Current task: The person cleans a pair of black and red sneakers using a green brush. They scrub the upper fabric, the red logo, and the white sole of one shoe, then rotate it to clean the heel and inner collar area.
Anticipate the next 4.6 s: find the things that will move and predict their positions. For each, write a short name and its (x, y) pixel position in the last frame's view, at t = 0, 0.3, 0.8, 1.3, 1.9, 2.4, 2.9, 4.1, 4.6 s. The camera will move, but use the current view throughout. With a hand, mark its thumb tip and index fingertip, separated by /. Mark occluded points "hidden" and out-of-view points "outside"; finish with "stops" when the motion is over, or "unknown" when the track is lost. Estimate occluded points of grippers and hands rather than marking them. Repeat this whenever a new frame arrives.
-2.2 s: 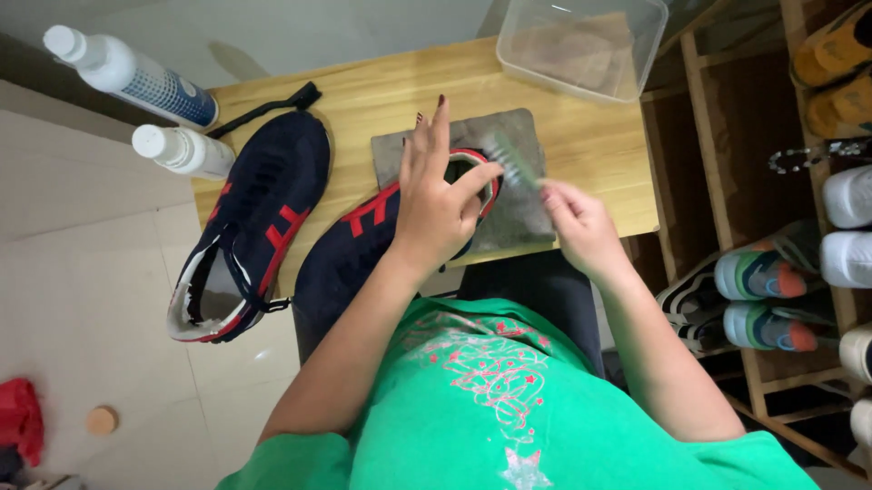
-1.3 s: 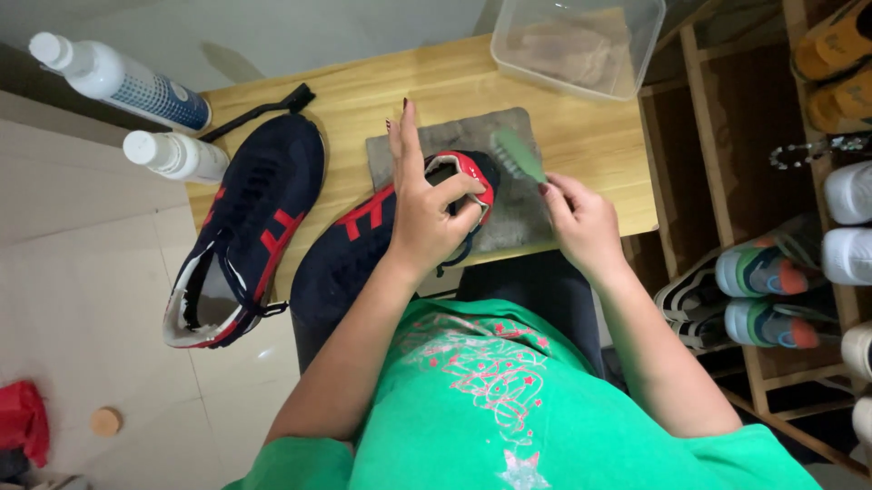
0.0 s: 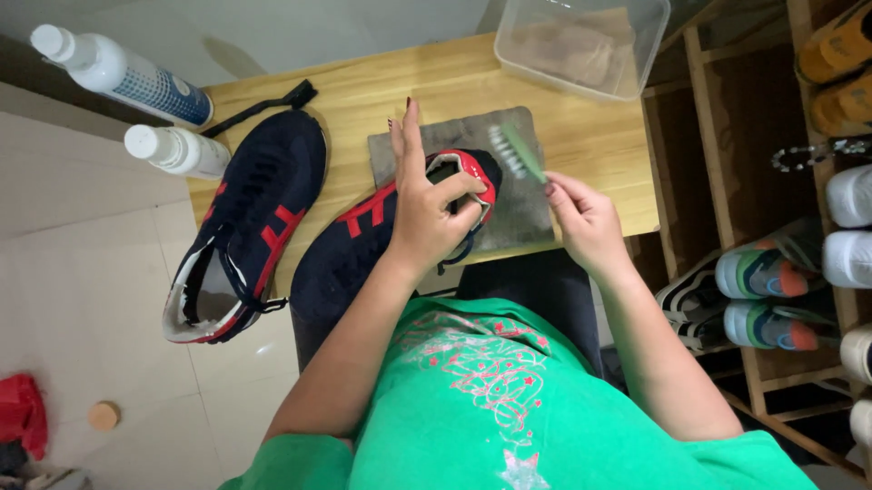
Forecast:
navy and red sneaker: (379, 233) (378, 233) (378, 232) (378, 234) (376, 233) (373, 237) (384, 238) (391, 215) (384, 213)
green scrub brush: (530, 163) (521, 171) (522, 166) (517, 171) (531, 161) (531, 171) (522, 171) (500, 197) (511, 187)
left hand: (476, 188)/(481, 187) (474, 189)/(481, 186) (474, 190)/(481, 187) (475, 188)/(482, 188) (472, 191)/(486, 180) (449, 239)/(440, 230) (478, 226)/(471, 222) (408, 181)/(408, 171) (407, 172)/(403, 179)
right hand: (551, 187)/(542, 170) (543, 195)/(535, 182) (542, 190)/(534, 176) (539, 195)/(531, 180) (549, 184)/(540, 171) (549, 192)/(543, 177) (538, 190)/(531, 178) (516, 217)/(513, 195) (531, 212)/(531, 187)

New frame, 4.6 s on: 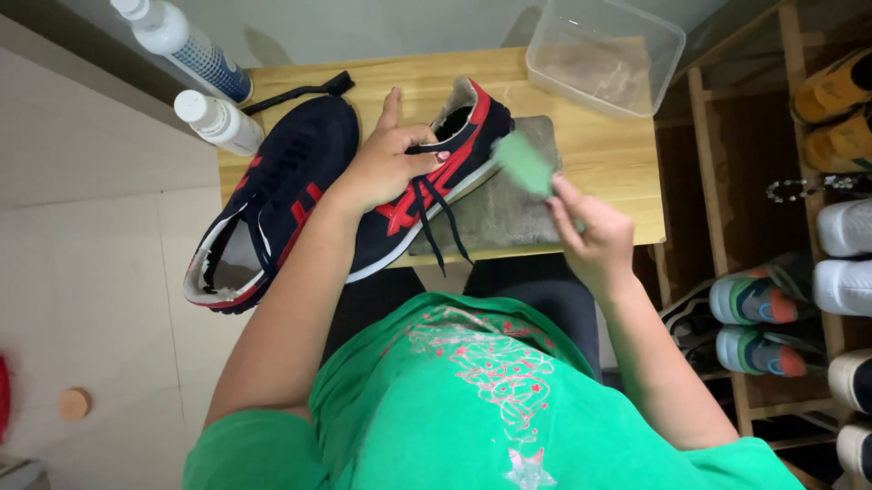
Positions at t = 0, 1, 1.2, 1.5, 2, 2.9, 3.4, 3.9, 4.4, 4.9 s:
navy and red sneaker: (417, 193) (417, 190) (418, 190) (422, 193) (431, 199) (432, 206) (442, 207) (448, 211) (444, 204) (443, 204)
green scrub brush: (538, 180) (553, 153) (540, 160) (546, 151) (543, 153) (564, 168) (538, 165) (531, 167) (517, 154) (530, 162)
left hand: (442, 157)/(439, 163) (441, 163)/(443, 153) (443, 163)/(444, 154) (443, 167)/(445, 158) (454, 178)/(452, 170) (487, 223)/(474, 207) (486, 203)/(473, 198) (465, 181)/(446, 192) (457, 168)/(438, 186) (456, 168)/(440, 184)
right hand: (555, 204)/(557, 181) (566, 180)/(562, 158) (555, 185)/(546, 163) (557, 180)/(547, 164) (550, 185)/(544, 158) (579, 199)/(572, 185) (552, 192)/(541, 183) (540, 204)/(532, 178) (521, 197)/(524, 158) (531, 195)/(542, 156)

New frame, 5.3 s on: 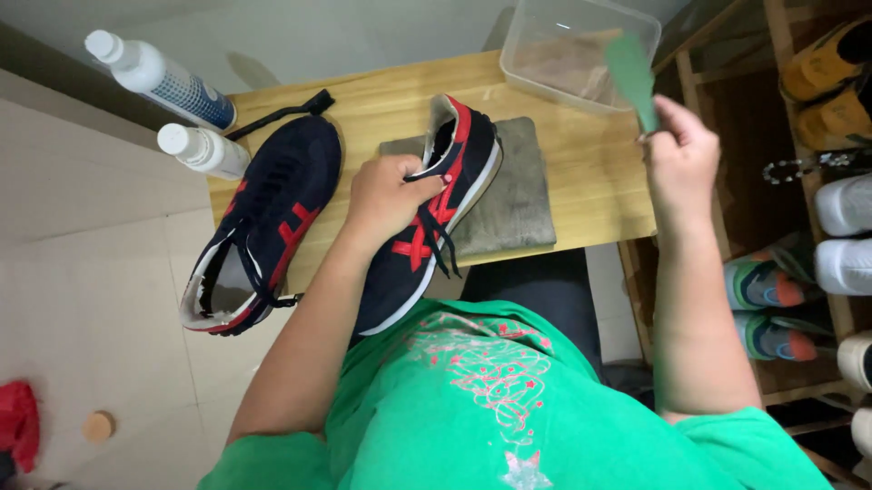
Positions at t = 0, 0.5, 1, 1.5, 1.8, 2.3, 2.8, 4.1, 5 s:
green scrub brush: (639, 95) (574, 42) (557, 74) (609, 82) (622, 84) (577, 139) (542, 174) (540, 178) (544, 152)
right hand: (649, 139)/(651, 94) (619, 54)/(592, 43) (607, 77)/(570, 74) (642, 108)/(637, 87) (650, 109)/(665, 86) (599, 163)/(598, 144) (565, 192)/(564, 179) (561, 191)/(555, 175) (568, 167)/(566, 149)

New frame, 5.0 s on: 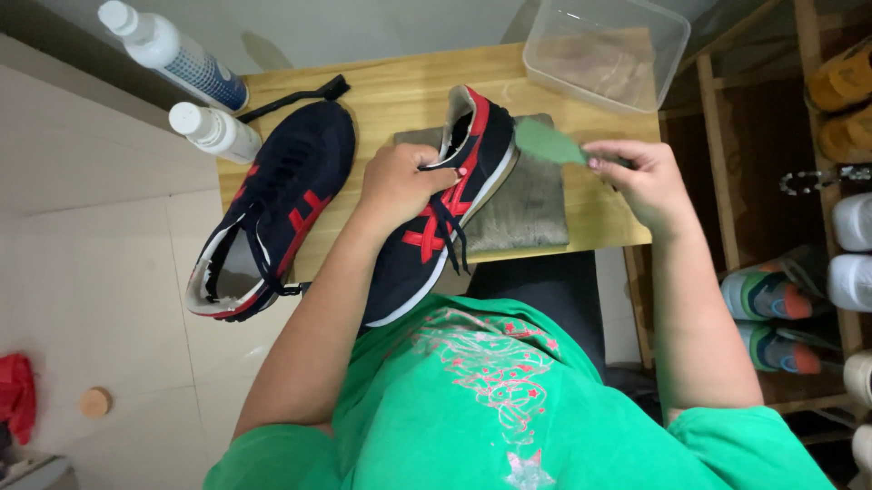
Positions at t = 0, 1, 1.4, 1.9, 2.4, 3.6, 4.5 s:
green scrub brush: (564, 150) (558, 148) (565, 144) (562, 149) (550, 166) (530, 162) (554, 154)
left hand: (457, 174)/(437, 184) (458, 176)/(435, 186) (457, 175)/(434, 186) (458, 176)/(438, 186) (463, 178)/(441, 189) (471, 186)/(449, 196) (466, 184)/(444, 193)
right hand: (588, 167)/(587, 148) (577, 167)/(578, 151) (589, 164)/(588, 151) (585, 173)/(584, 159) (547, 194)/(547, 186) (523, 188)/(522, 180) (550, 179)/(546, 175)

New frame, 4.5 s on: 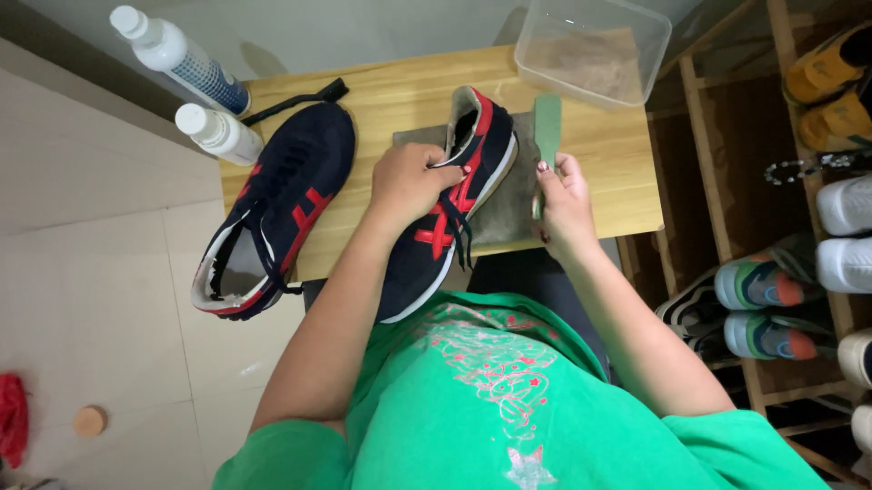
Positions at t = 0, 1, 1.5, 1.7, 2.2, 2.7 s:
green scrub brush: (546, 146) (518, 179) (507, 183) (493, 192) stops
left hand: (463, 176)/(443, 186) (458, 168)/(446, 185) (448, 164)/(435, 183) (444, 162)/(430, 181) stops
right hand: (544, 170)/(540, 166) (513, 207)/(508, 203) (497, 211)/(494, 207) (489, 222)/(487, 219) stops

